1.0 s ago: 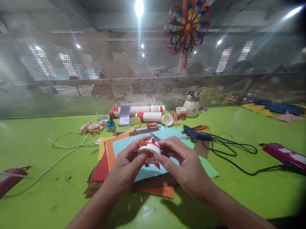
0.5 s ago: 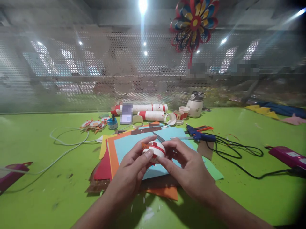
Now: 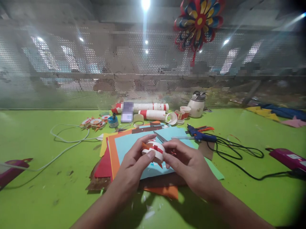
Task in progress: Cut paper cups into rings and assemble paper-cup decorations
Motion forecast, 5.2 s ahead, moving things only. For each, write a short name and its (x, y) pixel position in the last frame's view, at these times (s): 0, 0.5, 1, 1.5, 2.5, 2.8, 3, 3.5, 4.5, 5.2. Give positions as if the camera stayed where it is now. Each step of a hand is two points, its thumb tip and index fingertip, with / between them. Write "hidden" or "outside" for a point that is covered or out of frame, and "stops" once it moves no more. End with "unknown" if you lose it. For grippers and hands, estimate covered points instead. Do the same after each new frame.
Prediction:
white paper-cup ring decoration with red and orange points: (154, 153) (156, 156) (157, 157) (156, 159) (157, 158) (153, 151) (154, 151) (152, 153) (149, 154) (149, 154)
left hand: (154, 150)/(156, 137) (157, 151)/(160, 141) (166, 156)/(164, 145) (166, 157)/(164, 149) (163, 154)/(163, 150) (153, 146)/(154, 140) (155, 147)/(155, 142) (156, 147)/(154, 141) (148, 143)/(152, 147) (149, 145)/(151, 148)
right hand: (162, 155)/(159, 153) (165, 149)/(167, 157) (165, 151)/(166, 158) (165, 152)/(166, 159) (166, 152)/(166, 157) (158, 159)/(158, 152) (159, 157)/(159, 154) (159, 155)/(159, 154) (163, 151)/(156, 153) (159, 155)/(156, 147)

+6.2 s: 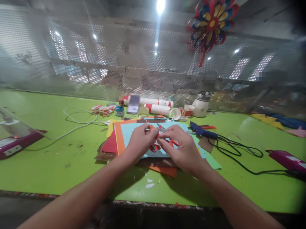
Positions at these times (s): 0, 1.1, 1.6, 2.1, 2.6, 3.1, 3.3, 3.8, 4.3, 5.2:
white paper-cup ring decoration with red and orange points: (155, 137) (165, 126) (166, 128) (166, 128) (167, 128) (168, 129) (169, 130) (168, 131) (167, 135) (163, 131)
left hand: (162, 129)/(158, 134) (165, 131)/(166, 115) (166, 136)/(168, 120) (167, 137)/(169, 119) (167, 136)/(169, 120) (168, 138)/(171, 122) (167, 138)/(171, 121) (164, 138)/(170, 122) (162, 144)/(172, 125) (165, 136)/(172, 122)
right hand: (162, 139)/(159, 140) (169, 139)/(166, 141) (169, 143)/(165, 146) (171, 145)/(167, 148) (172, 143)/(169, 148) (173, 145)/(171, 151) (172, 144)/(171, 150) (171, 144)/(171, 153) (166, 151)/(162, 154) (175, 135)/(173, 130)

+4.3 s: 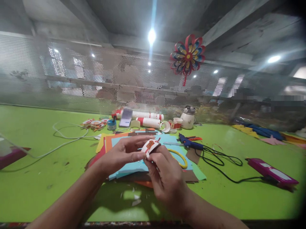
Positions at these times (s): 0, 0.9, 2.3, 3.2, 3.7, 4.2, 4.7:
white paper-cup ring decoration with red and orange points: (151, 148) (147, 145) (143, 153) (145, 152) (147, 152) (149, 153) (147, 154)
left hand: (145, 156)/(155, 139) (149, 149)/(156, 136) (150, 157)/(150, 155) (153, 156)/(152, 154) (152, 157)/(154, 151) (151, 151)/(153, 151) (151, 149)/(152, 151)
right hand: (150, 163)/(145, 166) (157, 148)/(155, 144) (154, 154)/(152, 157) (154, 151)/(156, 158) (155, 148)/(157, 155) (157, 148)/(155, 150) (156, 151)/(155, 151)

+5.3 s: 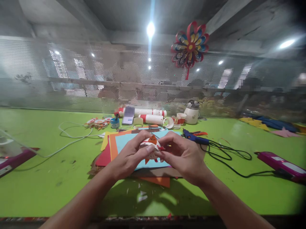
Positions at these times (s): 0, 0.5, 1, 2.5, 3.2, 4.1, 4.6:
white paper-cup ring decoration with red and orange points: (151, 148) (149, 147) (149, 147) (151, 142) (136, 131) (150, 139) (160, 155)
left hand: (154, 146)/(156, 146) (149, 138)/(152, 143) (152, 136)/(155, 145) (149, 138)/(152, 142) (135, 127)/(136, 130) (151, 138)/(152, 134) (162, 155)/(161, 152)
right hand: (156, 155)/(157, 149) (155, 153)/(154, 144) (156, 144)/(157, 151) (157, 141)/(158, 149) (155, 162)/(161, 173) (161, 139)/(162, 144) (164, 140)/(166, 143)

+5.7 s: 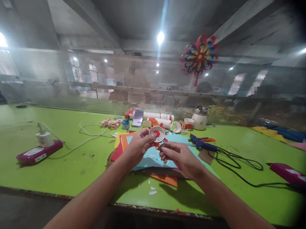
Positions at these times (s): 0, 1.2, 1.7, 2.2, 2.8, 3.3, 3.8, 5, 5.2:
white paper-cup ring decoration with red and orange points: (157, 135) (158, 136) (159, 140) (161, 143) (166, 139) (166, 138) (168, 137) (166, 137) (164, 139)
left hand: (157, 134)/(157, 133) (158, 135)/(158, 135) (161, 139)/(160, 139) (163, 141)/(161, 143) (164, 142)/(166, 140) (165, 141)/(164, 134) (165, 143)/(162, 134) (157, 134)/(161, 146) (154, 130)/(162, 140)
right hand: (162, 149)/(160, 152) (160, 151)/(162, 159) (169, 140)/(168, 144) (167, 141)/(165, 147) (171, 138)/(170, 142) (172, 138)/(169, 141) (172, 137)/(170, 138) (172, 137)/(170, 139) (169, 139)/(169, 140)

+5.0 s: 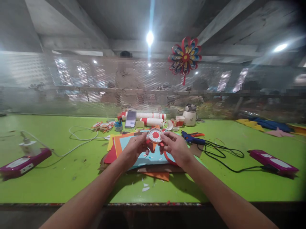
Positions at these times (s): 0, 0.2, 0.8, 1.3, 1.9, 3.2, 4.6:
white paper-cup ring decoration with red and orange points: (155, 135) (154, 138) (149, 144) (147, 146) (150, 142) (155, 145) (151, 140)
left hand: (147, 134)/(151, 144) (143, 130)/(152, 139) (149, 133)/(149, 142) (148, 137)/(147, 143) (148, 135)/(151, 140) (157, 143)/(155, 144) (149, 139)/(151, 141)
right hand: (161, 135)/(159, 137) (158, 138)/(159, 138) (153, 144)/(154, 144) (151, 146)/(154, 146) (153, 141)/(156, 142) (160, 138)/(162, 141) (152, 148)/(157, 147)

